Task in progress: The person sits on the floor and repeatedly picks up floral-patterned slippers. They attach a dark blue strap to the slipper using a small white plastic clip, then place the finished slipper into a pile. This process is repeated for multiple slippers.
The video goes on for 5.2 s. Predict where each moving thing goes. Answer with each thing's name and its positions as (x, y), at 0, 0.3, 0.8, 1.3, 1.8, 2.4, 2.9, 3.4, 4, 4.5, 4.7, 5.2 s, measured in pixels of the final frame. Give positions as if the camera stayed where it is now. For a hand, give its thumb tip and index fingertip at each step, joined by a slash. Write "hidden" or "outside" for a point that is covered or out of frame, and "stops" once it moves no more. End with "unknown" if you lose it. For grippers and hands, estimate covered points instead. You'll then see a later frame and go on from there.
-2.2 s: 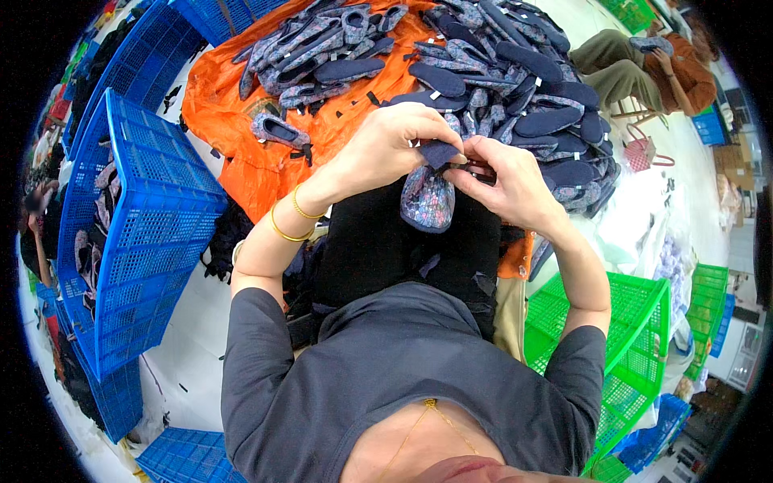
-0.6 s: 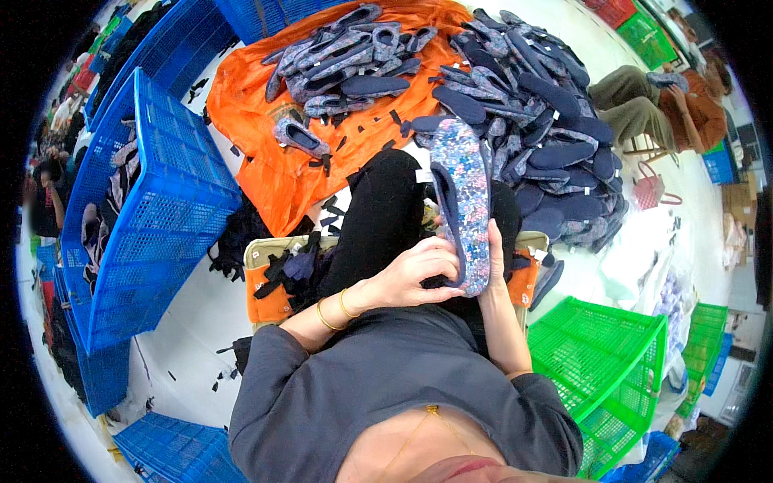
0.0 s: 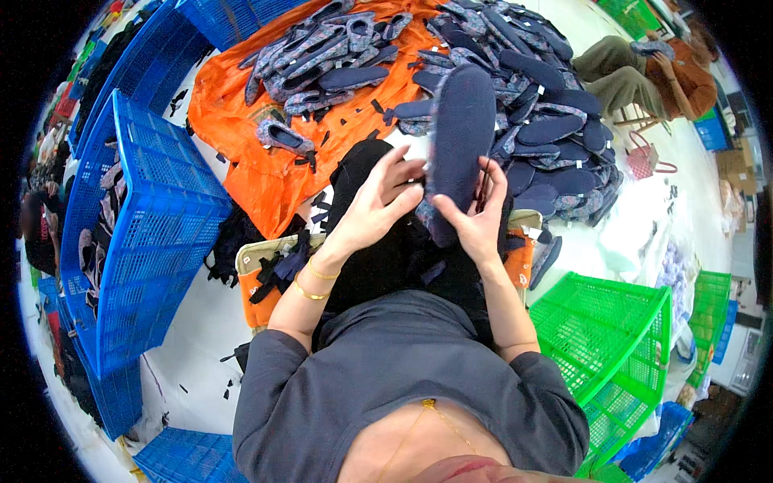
floral slipper with navy sole: (459, 151) (426, 158) (422, 168) (400, 103) hidden hidden hidden hidden hidden hidden hidden hidden
floral slipper with navy sole: (426, 81) (426, 81) (426, 81) (426, 81) (426, 81) (422, 65) (439, 124) (445, 196) (442, 210) stops
black thread snips: (482, 187) (486, 196) (479, 171) (519, 141) (497, 112) (468, 92) (518, 121) (502, 144) (498, 155) (491, 181) (486, 183) (514, 182)
navy fabric strip: hidden hidden hidden hidden hidden hidden (424, 104) (456, 151) (451, 177) (487, 146) (490, 151) (434, 92)
left hand: (414, 191)/(407, 148) (420, 156)/(415, 127) (410, 161)/(415, 135) (377, 74)/(382, 66) (398, 110)/(407, 105) (372, 95)/(374, 92) (422, 152)/(429, 123) (422, 218)/(434, 169) (448, 185)/(457, 177) (473, 164)/(465, 150) (475, 168)/(469, 152) (429, 127)/(421, 126)
right hand: (436, 199)/(484, 158) (467, 190)/(480, 170) (459, 158)/(462, 141) (522, 129)/(514, 122) (488, 111)/(487, 116) (451, 93)/(456, 97) (500, 122)/(488, 123) (473, 151)/(469, 149) (485, 157)/(494, 137) (476, 188)/(488, 170) (471, 190)/(485, 172) (500, 185)/(506, 172)

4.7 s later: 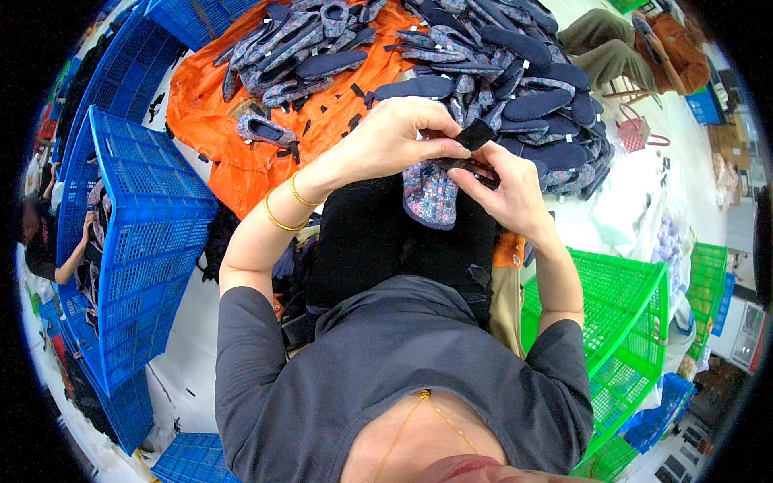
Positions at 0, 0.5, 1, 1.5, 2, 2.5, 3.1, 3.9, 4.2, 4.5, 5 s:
floral slipper with navy sole: (430, 196) (432, 196) (429, 206) (419, 206) (422, 208) (418, 204) (433, 131) (392, 167) stops
black thread snips: (471, 169) (501, 165) (482, 194) (459, 197) (463, 196) (478, 180) (477, 179) (475, 176) (488, 131) (453, 144) (446, 125)
navy fabric strip: (473, 135) (410, 76) hidden hidden hidden hidden hidden hidden hidden hidden hidden
left hand: (458, 155)/(451, 138) (406, 114)/(399, 113) (433, 199)/(433, 180) (422, 210)/(430, 196) (424, 212)/(434, 194) (421, 211)/(430, 193) (373, 153)/(374, 110) (388, 161)/(397, 135) (392, 173)/(400, 142) (381, 168)/(393, 141) (387, 155)/(400, 129)
right hand: (455, 178)/(470, 157) (486, 169)/(492, 156) (473, 200)/(475, 185) (443, 205)/(450, 186) (449, 203)/(452, 188) (470, 192)/(469, 180) (424, 198)/(459, 144) (434, 171)/(456, 142) (453, 128)/(450, 128) (454, 151)/(450, 129) (457, 131)/(447, 135)

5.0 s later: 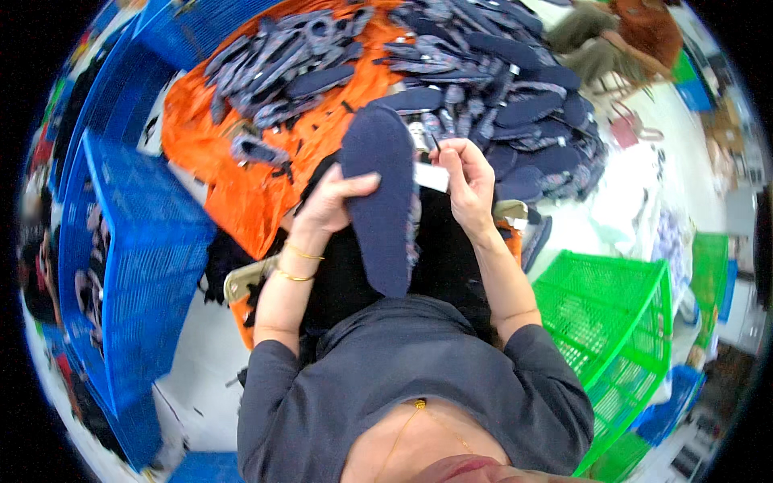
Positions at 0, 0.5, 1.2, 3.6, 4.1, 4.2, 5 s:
floral slipper with navy sole: (382, 193) (290, 62) stops
floral slipper with navy sole: hidden (502, 194) (467, 124) (420, 222) (445, 185) (447, 172) (400, 220)
black thread snips: (432, 145) (480, 148) (543, 157) hidden hidden (484, 183) (448, 170)
left hand: (375, 179)/(387, 150) (344, 116)/(351, 103) (409, 148)/(410, 108) (439, 186)/(429, 169) (412, 252)/(396, 248) (400, 234)/(394, 209) (376, 184)/(388, 156)
right hand: (443, 151)/(434, 154) (530, 181)/(539, 195) (517, 143)/(532, 129) (450, 224)/(445, 225) (473, 177)/(422, 175) (457, 187)/(444, 171) (450, 179)/(446, 164)

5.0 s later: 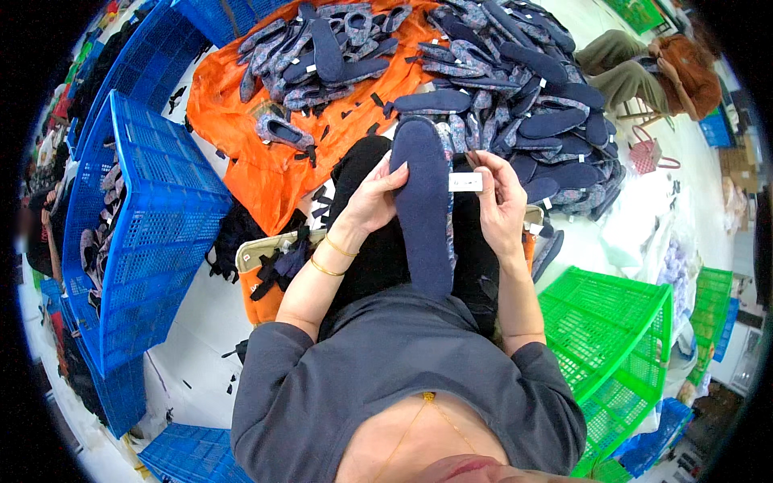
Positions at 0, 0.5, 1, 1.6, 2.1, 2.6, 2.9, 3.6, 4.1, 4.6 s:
floral slipper with navy sole: (424, 205) (417, 213) (412, 218) (438, 198) (447, 180) hidden hidden hidden hidden hidden
floral slipper with navy sole: hidden hidden hidden hidden hidden (526, 198) (527, 172) (436, 116) (449, 195) (446, 194)
black thread snips: (476, 163) (461, 171) (452, 170) (468, 176) hidden hidden hidden (523, 190) (510, 164) (523, 152)
navy fabric strip: hidden hidden hidden hidden hidden hidden hidden (465, 61) (480, 135) (473, 154)
left hand: (405, 168)/(419, 144) (397, 168)/(420, 148) (394, 172)/(418, 152) (452, 191)/(436, 158) (449, 161)/(435, 133) (411, 110)/(405, 83) (408, 112)/(404, 94) (417, 140)/(425, 113) (420, 209)/(436, 170) (467, 177)/(460, 168)
right hand: (477, 171)/(474, 157) (457, 183)/(462, 162) (443, 179)/(449, 162) (461, 185)/(476, 163) (506, 162)/(512, 154) (548, 200)/(552, 212) (540, 172)/(539, 178) (495, 191)/(486, 189) (474, 162)/(479, 165) (482, 157)/(486, 138)

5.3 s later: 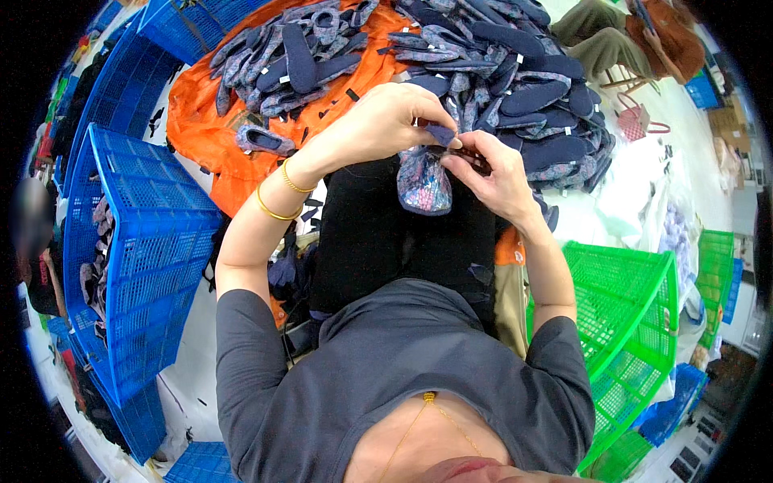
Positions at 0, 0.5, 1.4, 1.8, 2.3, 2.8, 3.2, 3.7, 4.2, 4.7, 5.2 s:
floral slipper with navy sole: (424, 181) (424, 187) (421, 182) (418, 185) (392, 150) (390, 185) (286, 1) hidden hidden hidden hidden
floral slipper with navy sole: hidden hidden hidden hidden hidden hidden hidden (463, 129) (474, 97) (398, 109) (436, 158)
black thread snips: (471, 157) (475, 156) (486, 137) (459, 193) (434, 230) (476, 169) (574, 156) (546, 133) (520, 113) (456, 188) (459, 181)
navy fabric strip: (440, 133) (439, 140) (372, 106) hidden hidden hidden hidden hidden hidden hidden hidden
left hand: (437, 139)/(449, 128) (430, 138)/(451, 133) (389, 108)/(394, 101) (359, 214)/(351, 170) (406, 194)/(364, 141) (394, 184)/(412, 176) (285, 32)/(292, 26) (385, 118)/(393, 114) (378, 111)/(385, 101) (350, 78)/(369, 86) (408, 177)/(432, 143)
right hand: (445, 165)/(456, 145) (446, 165)/(453, 147) (478, 150)/(483, 142) (441, 197)/(439, 205) (422, 230)/(428, 197) (467, 178)/(473, 155) (561, 146)/(558, 146) (460, 129)/(478, 130) (505, 114)/(507, 119) (445, 180)/(448, 161) (483, 148)/(474, 135)

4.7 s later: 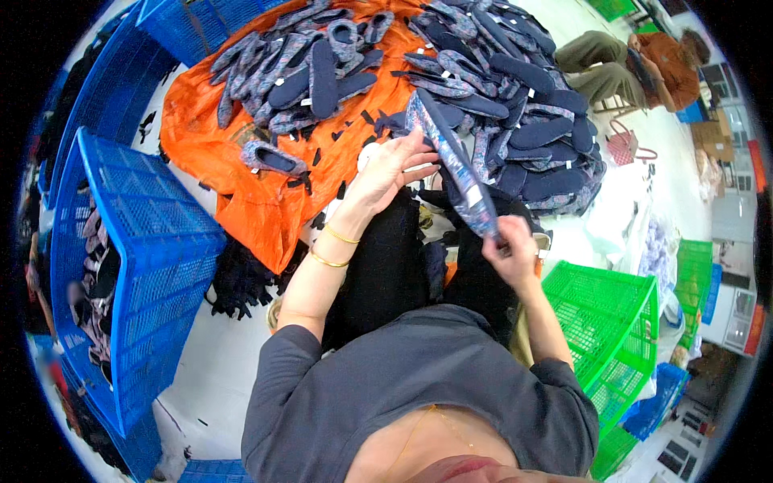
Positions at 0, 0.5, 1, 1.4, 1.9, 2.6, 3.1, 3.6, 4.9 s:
floral slipper with navy sole: (452, 163) (493, 222) (482, 254) (480, 261) (486, 262) (497, 254) (499, 257) (499, 266) (480, 277)
black thread snips: (501, 244) (507, 240) (513, 236) (528, 233) (562, 232) (533, 233) (538, 229) (536, 229) (511, 253)
navy fabric strip: hidden (505, 176) (493, 204) (494, 226) (499, 252) (503, 204) (517, 209) (518, 209) hidden
left hand: (420, 133)/(430, 138) (468, 238)/(490, 207) (470, 296)/(489, 230) (486, 266)/(494, 232) (496, 255)/(512, 237) (516, 220)/(519, 213) (527, 226)/(528, 215) (527, 225)/(530, 216) (490, 267)/(493, 257)
right hand: (490, 235)/(497, 221) (535, 219)/(525, 202) (497, 249)/(493, 218) (504, 250)/(502, 236) (534, 225)/(536, 223) (524, 236)/(526, 219) (520, 237)/(524, 218) (519, 237)/(519, 219) (501, 263)/(507, 244)

